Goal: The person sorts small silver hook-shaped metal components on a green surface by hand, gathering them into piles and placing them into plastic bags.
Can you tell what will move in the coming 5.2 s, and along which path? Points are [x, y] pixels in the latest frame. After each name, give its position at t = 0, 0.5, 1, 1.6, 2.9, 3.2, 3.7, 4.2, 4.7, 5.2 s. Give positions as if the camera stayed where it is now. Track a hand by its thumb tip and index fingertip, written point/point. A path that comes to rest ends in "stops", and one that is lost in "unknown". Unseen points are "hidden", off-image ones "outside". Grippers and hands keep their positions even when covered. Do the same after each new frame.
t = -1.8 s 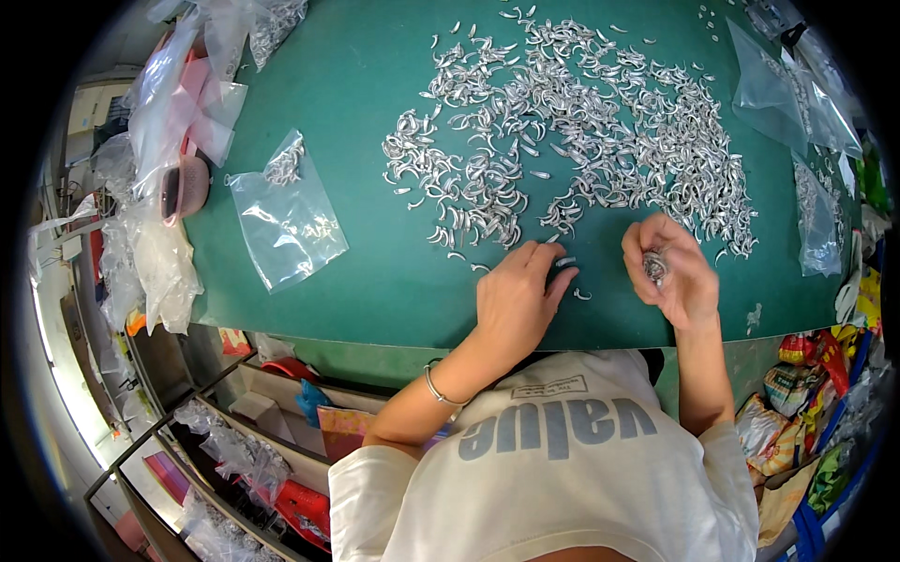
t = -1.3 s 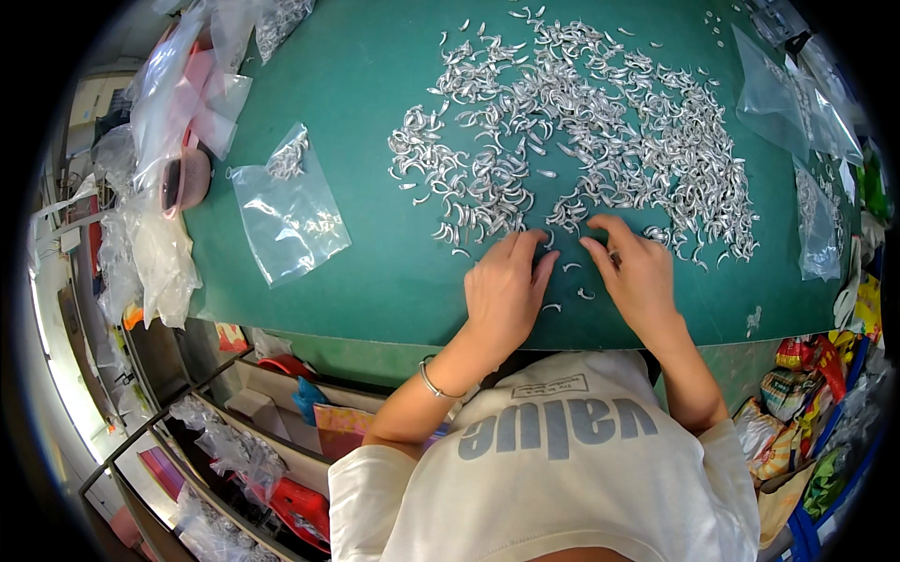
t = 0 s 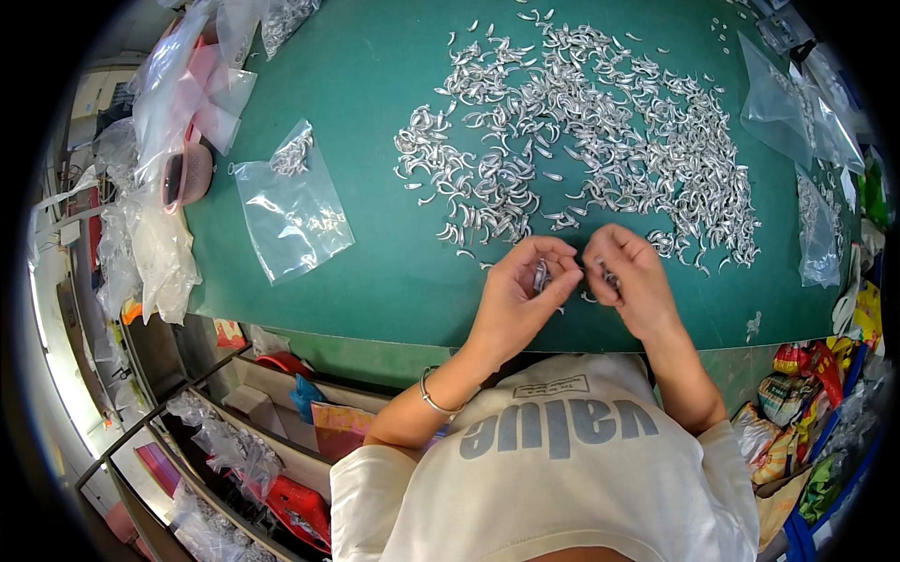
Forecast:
handful of silver hooks: [609, 277] [614, 232] [613, 236] [635, 243] [644, 252] [644, 257] [642, 268] [661, 266] [679, 265] [659, 281]
small bunch of silver hooks: [540, 275] hidden hidden hidden hidden [563, 245] [567, 250] [572, 255] [576, 261] hidden
left hand: [573, 276]/[569, 253] [547, 226]/[547, 214] [545, 234]/[542, 218] [538, 234]/[536, 218] [602, 246]/[600, 231] [584, 228]/[581, 220] [618, 264]/[621, 246] [598, 256]/[599, 244] [613, 259]/[609, 254] [580, 248]/[593, 242]
right hand: [602, 237]/[590, 256] [590, 215]/[584, 207] [580, 226]/[583, 208] [626, 204]/[620, 225] [621, 241]/[633, 234] [622, 237]/[632, 235] [649, 223]/[617, 235] [628, 264]/[638, 251] [695, 227]/[673, 242] [675, 242]/[655, 250]

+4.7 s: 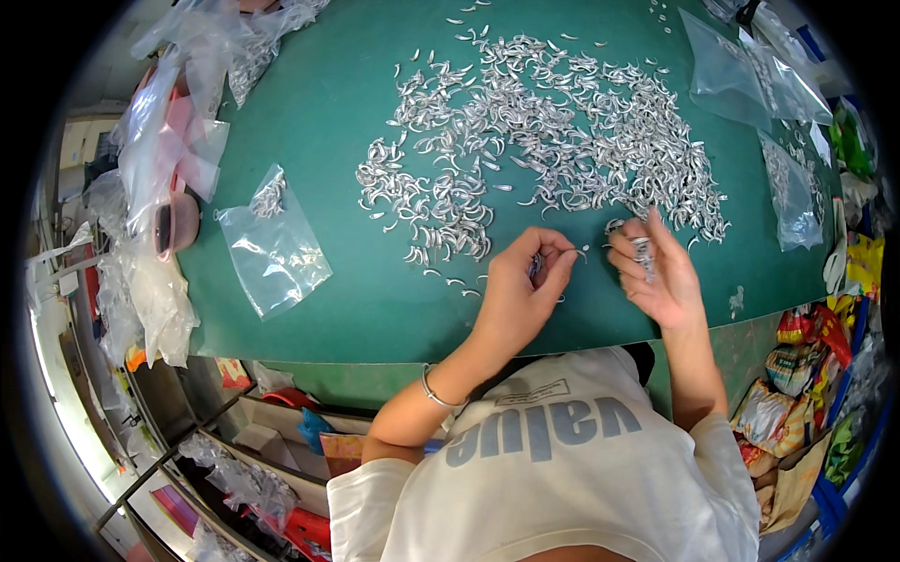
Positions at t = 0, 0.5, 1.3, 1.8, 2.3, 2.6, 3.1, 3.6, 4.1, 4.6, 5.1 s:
handful of silver hooks: [641, 253] [624, 273] hidden hidden hidden hidden hidden hidden hidden hidden hidden
small bunch of silver hooks: [536, 266] hidden hidden hidden [491, 313] [478, 304] hidden hidden hidden hidden hidden
few silver hooks: hidden hidden hidden hidden hidden hidden [691, 253] [657, 254] [624, 255] [622, 236] [620, 218]
left hand: [571, 258]/[567, 253] [537, 252]/[550, 245] [541, 270]/[550, 259] [511, 280]/[520, 262] [470, 285]/[499, 266] [470, 285]/[483, 257] [536, 320]/[528, 296] [540, 277]/[531, 261] [524, 248]/[518, 236] [551, 249]/[531, 230] [555, 234]/[544, 223]
right hand: [653, 212]/[631, 231] [636, 232]/[615, 243] [811, 223]/[802, 198] [817, 243]/[806, 227] [680, 254]/[681, 252] [677, 250]/[683, 244] [695, 252]/[691, 243] [581, 279]/[584, 269] [587, 254]/[588, 241] [556, 205]/[555, 191] [585, 210]/[580, 203]

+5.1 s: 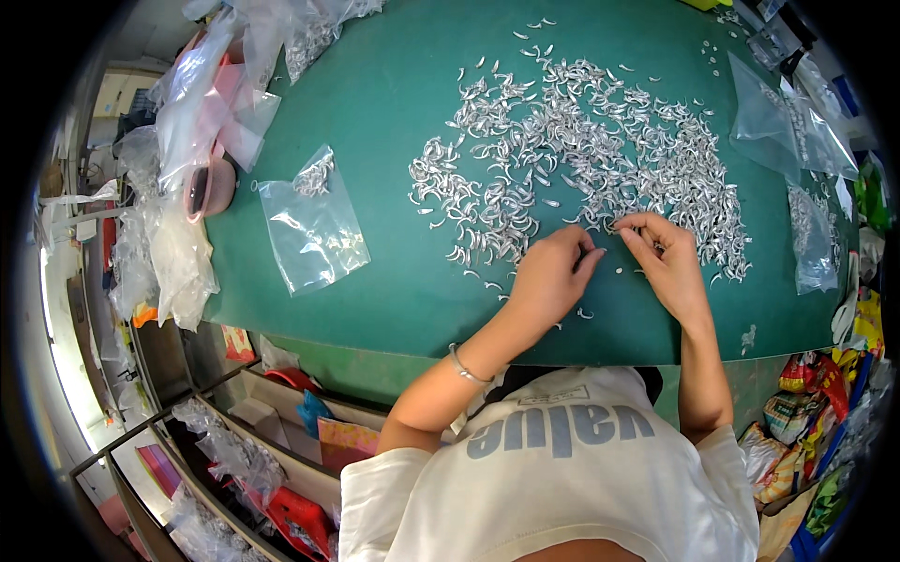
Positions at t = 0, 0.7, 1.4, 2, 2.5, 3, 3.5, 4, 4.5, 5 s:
small bunch of silver hooks: hidden [538, 208] [512, 192] [525, 198] [520, 194] [516, 190] [511, 186] [426, 287] [447, 319] hidden
few silver hooks: [655, 246] [630, 227] [639, 220] [636, 216] [631, 212] [626, 207] [669, 238] hidden hidden hidden
left hand: [594, 253]/[585, 241] [552, 189]/[551, 190] [539, 179]/[535, 185] [516, 178]/[534, 170] [548, 175]/[539, 168] [546, 178]/[540, 184] [515, 157]/[523, 163] [424, 254]/[431, 216] [440, 269]/[450, 251] [518, 295]/[508, 284]
right hand: [625, 234]/[621, 227] [595, 221]/[595, 209] [606, 207]/[602, 206] [603, 207]/[598, 198] [583, 199]/[585, 191] [591, 186]/[588, 181] [636, 215]/[626, 216] [541, 266]/[535, 244] [526, 292]/[527, 277] [556, 277]/[555, 269]

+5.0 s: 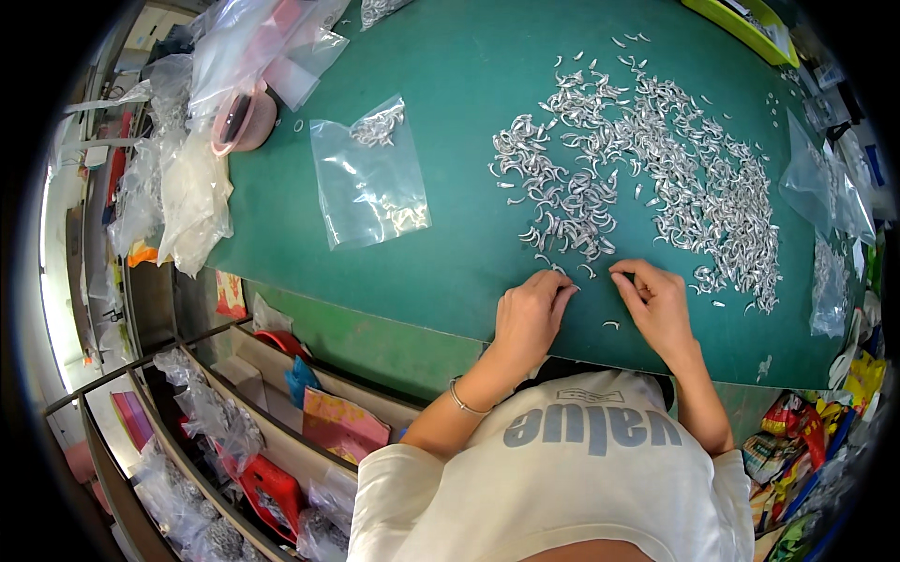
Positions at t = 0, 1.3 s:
left hand: [575, 290]/[568, 277] [548, 264]/[541, 256]

